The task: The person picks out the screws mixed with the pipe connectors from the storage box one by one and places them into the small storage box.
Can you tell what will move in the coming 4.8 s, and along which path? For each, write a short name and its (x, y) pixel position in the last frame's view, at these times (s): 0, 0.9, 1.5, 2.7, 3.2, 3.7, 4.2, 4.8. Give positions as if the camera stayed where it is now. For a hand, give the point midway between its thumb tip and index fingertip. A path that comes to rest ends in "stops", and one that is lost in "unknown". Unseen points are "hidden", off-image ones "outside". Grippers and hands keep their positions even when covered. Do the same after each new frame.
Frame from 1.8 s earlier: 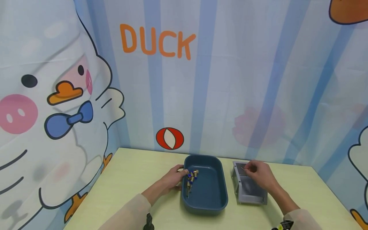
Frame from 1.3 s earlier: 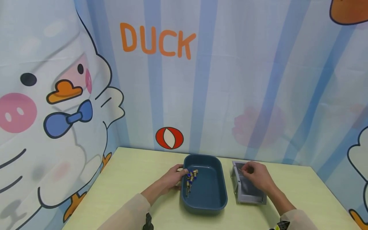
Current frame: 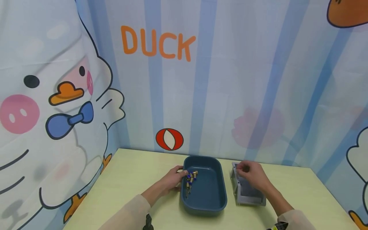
right hand: (232, 165) (214, 164) (205, 166) (195, 168) (193, 170) (192, 173) (192, 175) (191, 175)

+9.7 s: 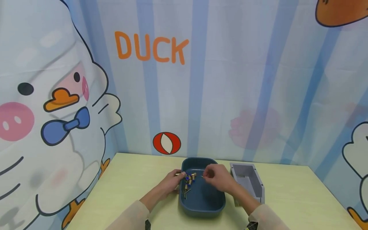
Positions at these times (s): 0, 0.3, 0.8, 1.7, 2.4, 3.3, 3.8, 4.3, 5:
small metal screw: (203, 177) (205, 178) (206, 177) (221, 171) (229, 167) (238, 165) (240, 167) (240, 170) (239, 174)
right hand: (203, 173) (204, 173) (206, 173) (218, 168) (226, 165) (235, 163) (236, 164) (236, 166) (235, 168)

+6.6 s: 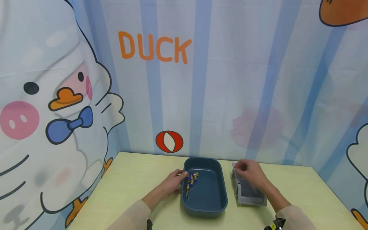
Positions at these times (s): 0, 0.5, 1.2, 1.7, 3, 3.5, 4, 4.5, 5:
right hand: (230, 165) (220, 163) (210, 165) (205, 166) (193, 169) (191, 172) (190, 177) (190, 180) (191, 184)

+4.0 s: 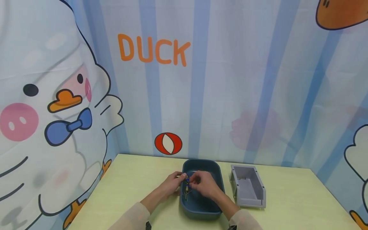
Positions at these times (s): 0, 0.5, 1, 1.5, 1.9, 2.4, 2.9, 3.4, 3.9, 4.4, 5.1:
small metal screw: hidden hidden hidden hidden hidden hidden hidden hidden hidden (197, 190) (207, 180)
right hand: (189, 178) (189, 181) (190, 185) (189, 187) (190, 187) (189, 188) (190, 188) (189, 187) (194, 186) (198, 182) (207, 175)

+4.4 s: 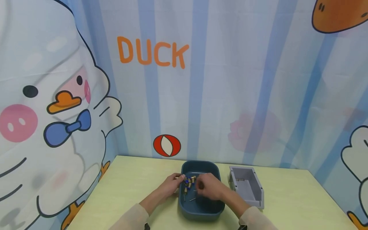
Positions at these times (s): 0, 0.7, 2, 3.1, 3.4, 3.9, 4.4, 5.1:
small metal screw: (195, 191) (206, 182) (228, 172) (237, 173) (237, 176) (238, 179) stops
right hand: (197, 184) (206, 176) (226, 168) (234, 170) (234, 171) (234, 174) (234, 174) (218, 170)

